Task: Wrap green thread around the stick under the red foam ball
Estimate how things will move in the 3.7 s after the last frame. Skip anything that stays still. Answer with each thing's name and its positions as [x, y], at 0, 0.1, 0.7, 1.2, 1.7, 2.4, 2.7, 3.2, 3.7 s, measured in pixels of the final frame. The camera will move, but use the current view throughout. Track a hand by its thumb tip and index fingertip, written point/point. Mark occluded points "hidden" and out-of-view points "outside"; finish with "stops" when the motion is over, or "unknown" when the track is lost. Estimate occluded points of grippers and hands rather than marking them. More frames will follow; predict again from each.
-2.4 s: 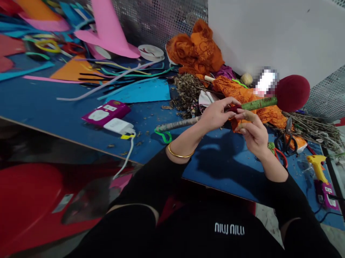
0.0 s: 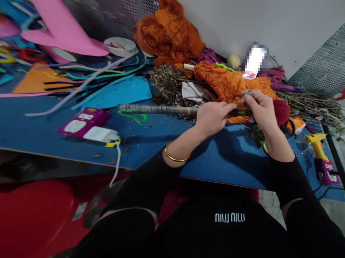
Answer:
stick with red foam ball: [231, 112] [229, 109] [223, 111] [231, 94] [234, 74] [243, 84] [242, 89] [240, 94] [241, 96]
thin green thread: [244, 96] [248, 98] [264, 98] [256, 101] [243, 86] [257, 91] [257, 90] [265, 79] [258, 78]
left hand: [230, 114]/[235, 109] [227, 112]/[232, 105] [224, 114]/[230, 108] [231, 101]/[237, 90] [233, 81]/[241, 71] [243, 89]/[248, 84] [241, 92]/[246, 87] [238, 96]/[241, 95] [238, 98]/[244, 97]
right hand: [243, 94]/[242, 103] [251, 90]/[251, 102] [279, 86]/[277, 94] [254, 101]/[251, 101] [243, 85]/[239, 95] [270, 77]/[257, 95] [266, 80]/[254, 95] [265, 83]/[255, 92] [261, 75]/[249, 81]

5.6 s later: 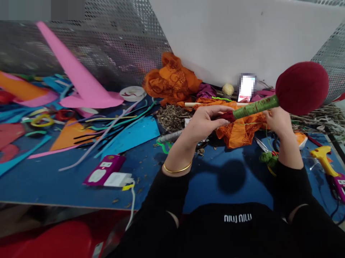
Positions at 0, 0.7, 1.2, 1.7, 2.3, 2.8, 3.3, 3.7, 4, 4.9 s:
stick with red foam ball: [229, 116] [228, 113] [229, 112] [233, 114] [235, 120] [238, 126] [241, 129] [243, 129] [243, 129] [232, 116]
thin green thread: [258, 123] [242, 120] [244, 119] [243, 125] [252, 118] [249, 115] [247, 116] [247, 116] [248, 116] [259, 122]
left hand: [229, 122]/[235, 111] [230, 118]/[235, 109] [231, 118]/[233, 110] [237, 119]/[240, 111] [237, 124]/[244, 120] [239, 129]/[245, 127] [238, 130]/[243, 125] [239, 129]/[246, 125] [240, 129]/[245, 126] [234, 122]/[238, 113]
right hand: [256, 110]/[257, 113] [243, 117]/[240, 124] [250, 123]/[244, 133] [245, 124]/[243, 136] [259, 116]/[251, 127] [254, 110]/[247, 120] [247, 108]/[244, 115] [247, 111]/[245, 118] [247, 113]/[245, 121] [258, 111]/[259, 114]

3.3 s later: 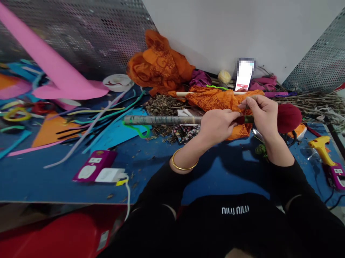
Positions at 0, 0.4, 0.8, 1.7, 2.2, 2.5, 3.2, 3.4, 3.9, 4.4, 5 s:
stick with red foam ball: [238, 120] [240, 120] [241, 120] [229, 106] [225, 99] [232, 103] [232, 107] [235, 112] [236, 115] [238, 122] [239, 122]
thin green thread: [245, 105] [245, 105] [246, 106] [258, 113] [244, 103] [243, 115] [243, 117] [250, 109] [251, 105] [245, 101] [243, 103]
left hand: [235, 122]/[241, 116] [237, 120]/[244, 116] [238, 120]/[243, 117] [230, 113]/[235, 102] [226, 104]/[231, 94] [232, 108]/[237, 102] [231, 110]/[236, 104] [234, 114]/[238, 112] [234, 117]/[238, 113] [237, 123]/[238, 121] [235, 122]/[242, 121]
right hand: [245, 96]/[242, 105] [245, 100]/[242, 109] [245, 102]/[243, 111] [257, 100]/[258, 104] [244, 111]/[237, 118] [252, 100]/[246, 116] [246, 103]/[243, 119] [256, 93]/[251, 112] [258, 92]/[250, 111] [246, 92]/[242, 104] [244, 97]/[239, 103]

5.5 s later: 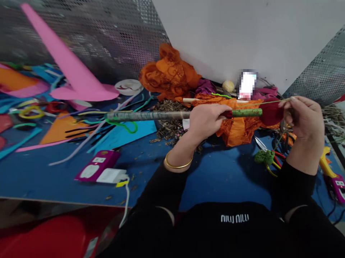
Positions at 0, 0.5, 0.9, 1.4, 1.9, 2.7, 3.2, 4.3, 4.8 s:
stick with red foam ball: [226, 114] [232, 114] [229, 107] [237, 112] [237, 116] [239, 124] [242, 125] [230, 113] [230, 108]
thin green thread: [270, 102] [265, 111] [245, 117] [250, 120] [253, 116] [248, 111] [248, 111] hidden [246, 115]
left hand: [223, 117]/[230, 110] [234, 120]/[239, 110] [233, 113]/[235, 105] [239, 117]/[242, 113] [238, 120]/[242, 117] [238, 127]/[242, 122] [238, 125]/[246, 120] [232, 118]/[237, 109] [234, 114]/[237, 104]
right hand: [287, 98]/[287, 107] [256, 105]/[252, 101] [244, 117]/[239, 122] [256, 109]/[255, 125] [258, 106]/[255, 123] [252, 103]/[246, 111] [248, 106]/[243, 112] unknown

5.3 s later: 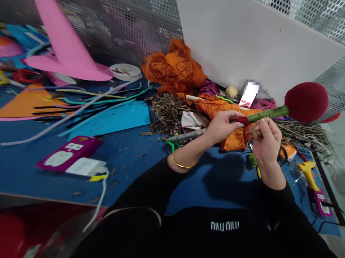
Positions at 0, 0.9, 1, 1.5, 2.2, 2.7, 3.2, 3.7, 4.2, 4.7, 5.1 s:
stick with red foam ball: [242, 121] [239, 124] [238, 126] [240, 131] [242, 131] [229, 115] [235, 117] [235, 112] [239, 118] [238, 123] [238, 127]
thin green thread: [257, 129] [257, 121] [256, 119] [253, 118] [251, 118] [270, 114] [262, 117] [252, 122] [255, 128] [252, 122] [250, 120]
left hand: [242, 125]/[246, 119] [238, 127]/[241, 123] [238, 129]/[241, 125] [238, 132]/[241, 128] [240, 131]/[247, 128] [225, 118]/[234, 113] [237, 123]/[244, 114] [238, 118]/[244, 109] [241, 123]/[244, 120] unknown
right hand: [261, 118]/[257, 130] [266, 114]/[259, 126] [264, 114]/[257, 124] [256, 110]/[251, 117] [252, 113]/[248, 118] [282, 112]/[281, 121] unknown

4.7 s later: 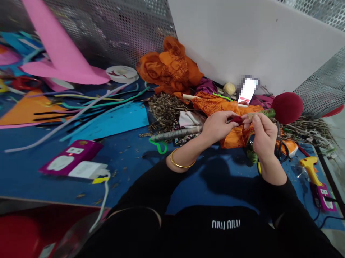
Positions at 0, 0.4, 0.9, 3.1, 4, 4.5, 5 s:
thin green thread: [249, 119] [248, 117] [250, 114] hidden [252, 121] [252, 127] [254, 116]
right hand: [254, 115]/[245, 125] [252, 113]/[243, 117] [251, 116]/[242, 124] unknown

